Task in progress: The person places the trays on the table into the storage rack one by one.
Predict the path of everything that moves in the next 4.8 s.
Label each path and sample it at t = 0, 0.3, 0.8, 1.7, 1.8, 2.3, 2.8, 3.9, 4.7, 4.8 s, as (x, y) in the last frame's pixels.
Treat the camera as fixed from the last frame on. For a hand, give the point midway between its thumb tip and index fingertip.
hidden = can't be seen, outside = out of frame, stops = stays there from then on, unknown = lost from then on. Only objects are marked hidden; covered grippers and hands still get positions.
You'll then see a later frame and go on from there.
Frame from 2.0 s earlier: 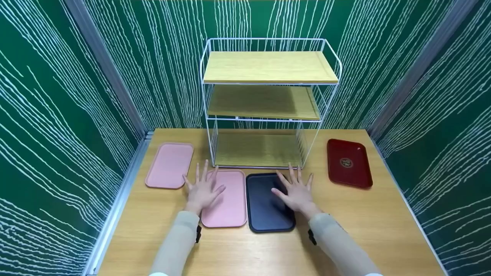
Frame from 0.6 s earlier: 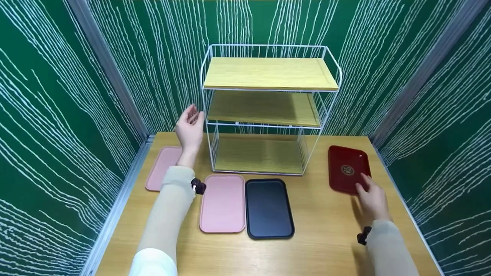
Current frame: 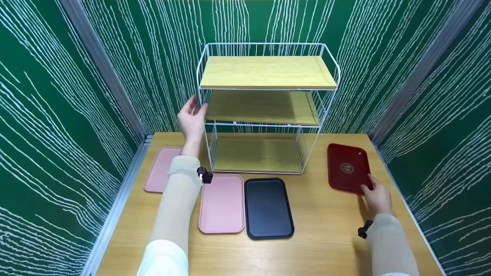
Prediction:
right hand: (376, 177) (378, 178) (383, 183) (383, 185) unknown

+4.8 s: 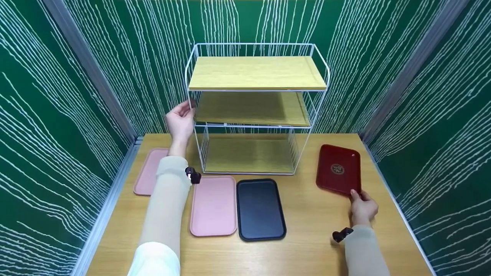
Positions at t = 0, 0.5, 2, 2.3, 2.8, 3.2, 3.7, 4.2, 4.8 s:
red tray with gold emblem: (338, 169) (338, 169) (344, 152) (346, 146) (354, 140) (359, 129) (357, 112) (347, 101) (316, 90)
right hand: (367, 188) (367, 187) (371, 177) (373, 174) (378, 170) (381, 161) (379, 148) (377, 138) (350, 126)

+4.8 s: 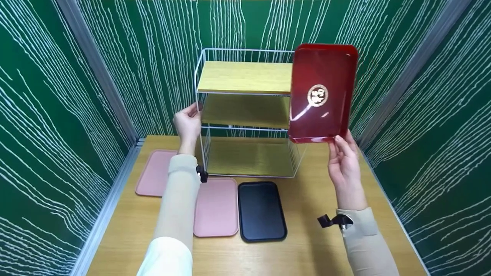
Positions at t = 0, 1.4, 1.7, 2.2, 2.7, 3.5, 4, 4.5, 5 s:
red tray with gold emblem: (321, 94) (295, 84) (294, 84) (294, 86) (294, 85) (291, 83) (290, 81) stops
right hand: (350, 130) (332, 110) (332, 107) (333, 104) (332, 102) (329, 98) (328, 97) (324, 94) (324, 94)

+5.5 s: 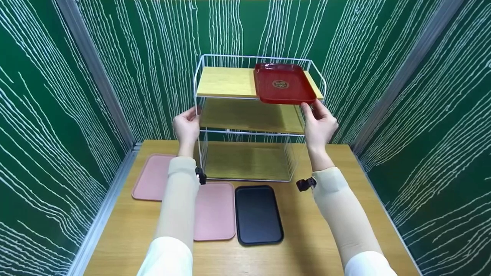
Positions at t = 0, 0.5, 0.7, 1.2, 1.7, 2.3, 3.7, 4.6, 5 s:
right hand: (317, 98) (317, 100) (317, 100) (312, 120) (293, 161) (285, 199) (289, 220) stops

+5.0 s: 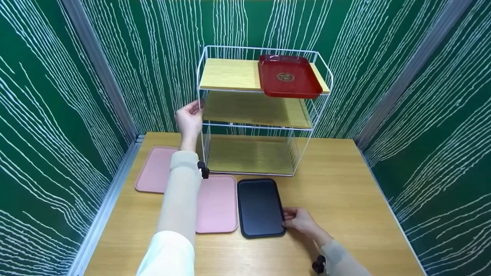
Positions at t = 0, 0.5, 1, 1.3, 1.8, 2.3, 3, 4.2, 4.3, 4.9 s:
black tray: (261, 207) (261, 206) (262, 206) (262, 205) (264, 202) (265, 196) (265, 185) (259, 173) (258, 171) (260, 161)
right hand: (293, 216) (293, 213) (294, 211) (294, 210) (297, 207) (299, 201) (299, 193) (295, 181) (294, 179) (296, 171)

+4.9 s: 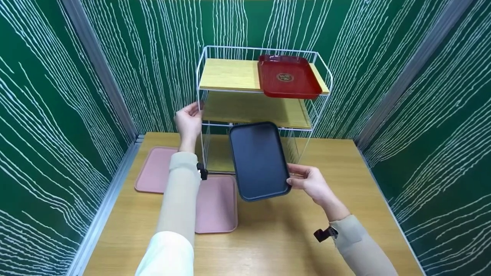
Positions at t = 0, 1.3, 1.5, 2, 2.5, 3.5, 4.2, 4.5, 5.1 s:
black tray: (260, 161) (281, 127) (280, 124) (281, 121) (281, 120) stops
right hand: (296, 171) (316, 141) (316, 137) (316, 132) (316, 130) (314, 137) stops

